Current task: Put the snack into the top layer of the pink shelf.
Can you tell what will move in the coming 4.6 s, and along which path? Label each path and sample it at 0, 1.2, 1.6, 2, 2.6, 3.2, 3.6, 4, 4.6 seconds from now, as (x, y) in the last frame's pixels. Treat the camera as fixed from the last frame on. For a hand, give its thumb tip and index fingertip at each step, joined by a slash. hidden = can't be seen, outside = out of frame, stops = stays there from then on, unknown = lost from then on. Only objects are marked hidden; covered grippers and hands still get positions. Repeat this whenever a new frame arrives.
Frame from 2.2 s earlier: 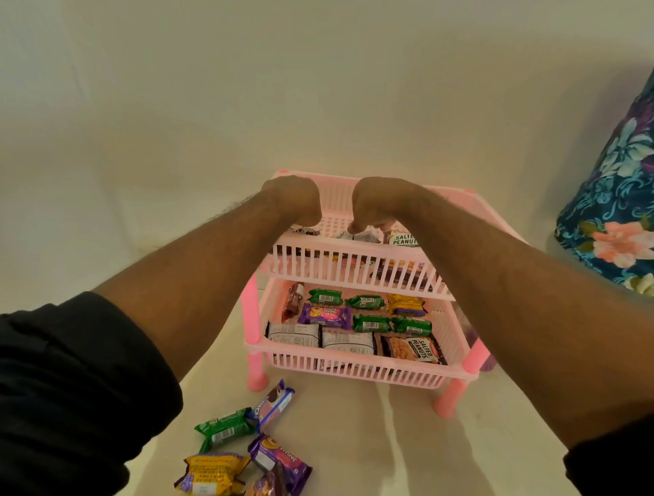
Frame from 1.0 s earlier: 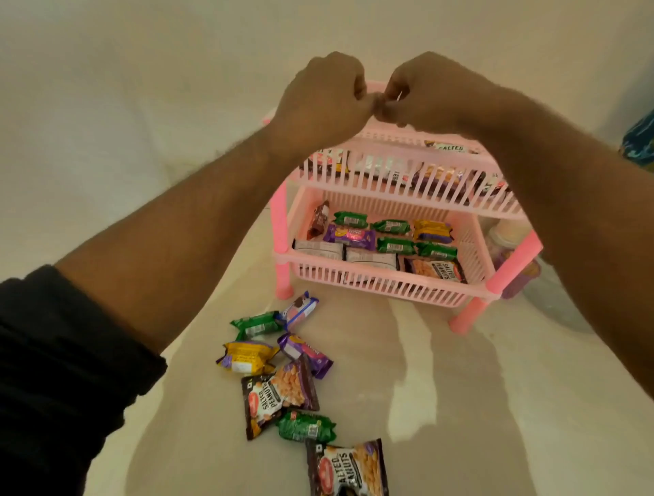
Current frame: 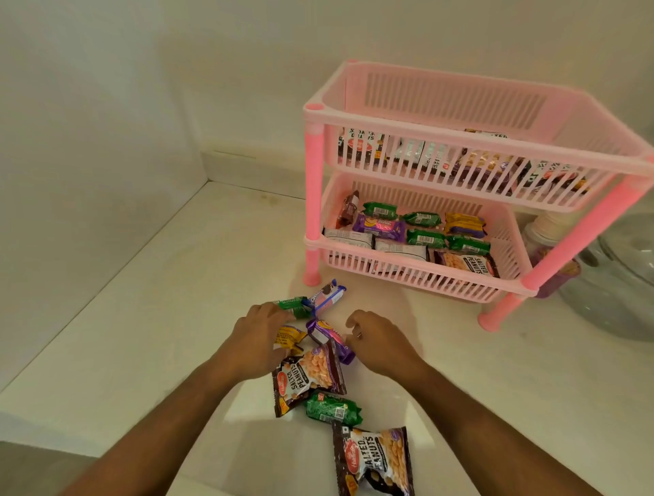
yellow biscuit packet: (289, 336) (305, 334) (357, 274) (427, 21) (391, 82) (370, 117) (367, 120) (368, 106) (368, 106)
purple biscuit packet: (330, 340) (356, 342) (397, 322) (548, 144) (457, 95) (423, 120) stops
left hand: (288, 350)/(292, 313) (301, 335)/(318, 305) (351, 307)/(375, 266) (453, 34)/(431, 6) (406, 85)/(387, 69) (393, 111)/(379, 96) (393, 105)/(381, 95) (415, 59)/(393, 48) (356, 177)/(345, 184)
right hand: (344, 334)/(348, 324) (366, 345)/(369, 333) (405, 326)/(402, 318) (516, 150)/(509, 145) (449, 99)/(457, 93) (418, 124)/(418, 107) (419, 123)/(416, 111) (423, 92)/(423, 73) (402, 182)/(401, 181)

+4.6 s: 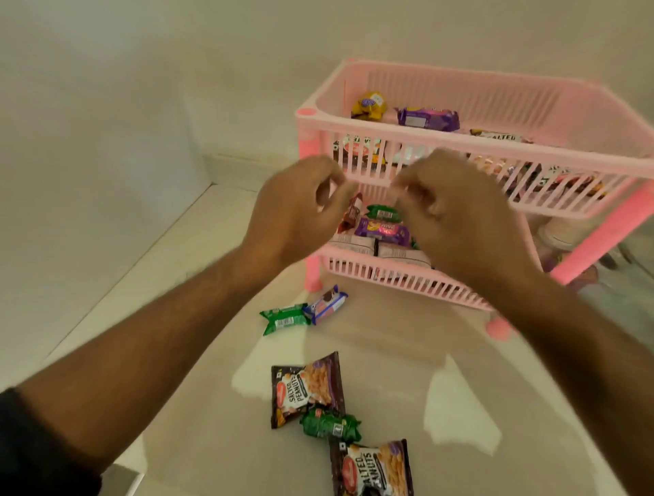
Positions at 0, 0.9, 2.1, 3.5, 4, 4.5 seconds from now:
green biscuit packet: (285, 318) (298, 315) (523, 61) (472, 127) (477, 119) (477, 119)
salted peanuts packet: (307, 389) (308, 384) (624, 203) (514, 124) (515, 128) (524, 127)
left hand: (349, 185)/(338, 193) (293, 324)/(294, 304) (558, 65)/(497, 80) (489, 116)/(477, 104) (463, 76)/(462, 80) (430, 69)/(424, 75)
right hand: (396, 192)/(395, 190) (309, 390)/(306, 356) (652, 200)/(607, 171) (530, 120)/(524, 108) (530, 132)/(540, 144) (531, 130)/(534, 138)

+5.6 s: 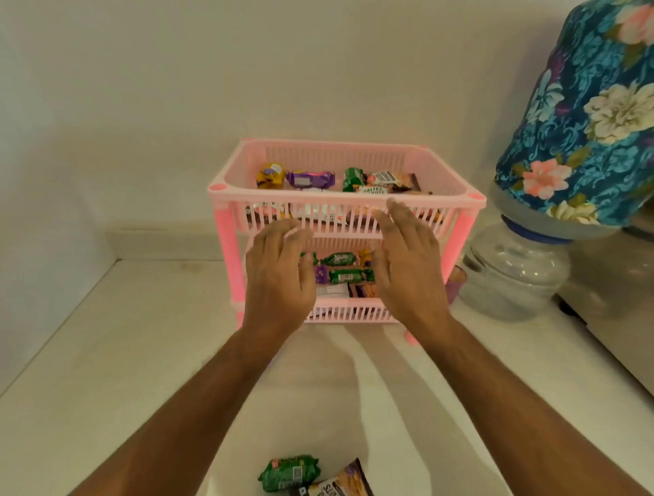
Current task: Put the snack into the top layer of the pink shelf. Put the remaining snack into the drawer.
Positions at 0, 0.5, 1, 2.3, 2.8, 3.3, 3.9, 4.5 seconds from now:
green biscuit packet: (289, 473) (289, 473) (289, 473) (289, 473) (289, 473) (289, 473) (289, 473) (344, 445)
left hand: (301, 259)/(304, 236) (330, 431)/(326, 405) outside/(339, 473) outside outside outside outside (394, 476)/(410, 440)
right hand: (376, 243)/(381, 213) (365, 407)/(366, 380) outside/(395, 468) outside outside outside outside outside

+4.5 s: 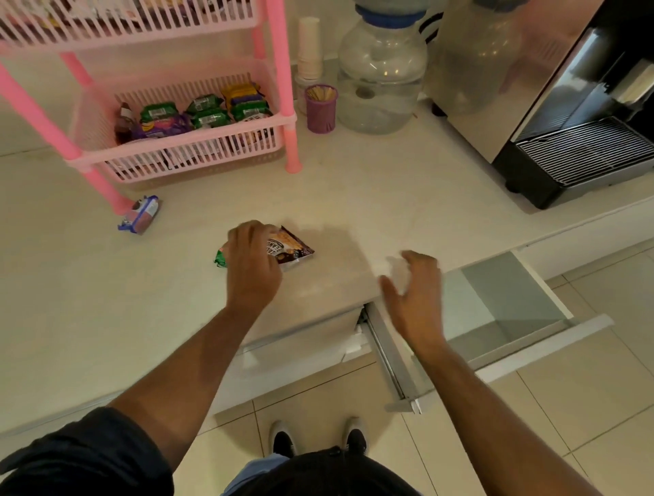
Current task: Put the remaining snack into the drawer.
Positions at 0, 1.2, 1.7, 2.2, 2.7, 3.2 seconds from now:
green biscuit packet: (225, 257) (324, 237) (445, 306) (431, 335) (432, 343) hidden
salted peanuts packet: (281, 248) (370, 258) (475, 304) (458, 324) (459, 337) (463, 330)
left hand: (261, 261)/(269, 231) (335, 248)/(331, 215) (442, 319)/(454, 288) (421, 344)/(425, 327) (421, 349)/(425, 333) (448, 341)/(440, 328)
right hand: (374, 279)/(392, 251) (385, 269)/(382, 255) (489, 310)/(478, 299) (469, 318)/(462, 313) (467, 326)/(460, 323) (456, 309)/(449, 306)

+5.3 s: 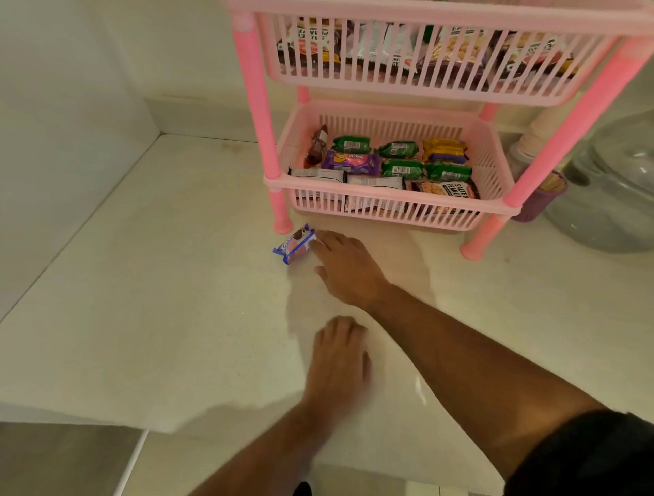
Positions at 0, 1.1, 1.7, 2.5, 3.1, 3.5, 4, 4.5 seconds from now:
blue and pink biscuit packet: (296, 243) (474, 344) outside outside outside outside outside hidden
left hand: (362, 363)/(367, 349) (469, 362)/(475, 338) outside/(651, 476) (577, 470)/(568, 436) (571, 468)/(571, 442) (564, 465)/(569, 439) stops
right hand: (321, 268)/(314, 241) (523, 396)/(536, 375) outside outside outside outside outside outside

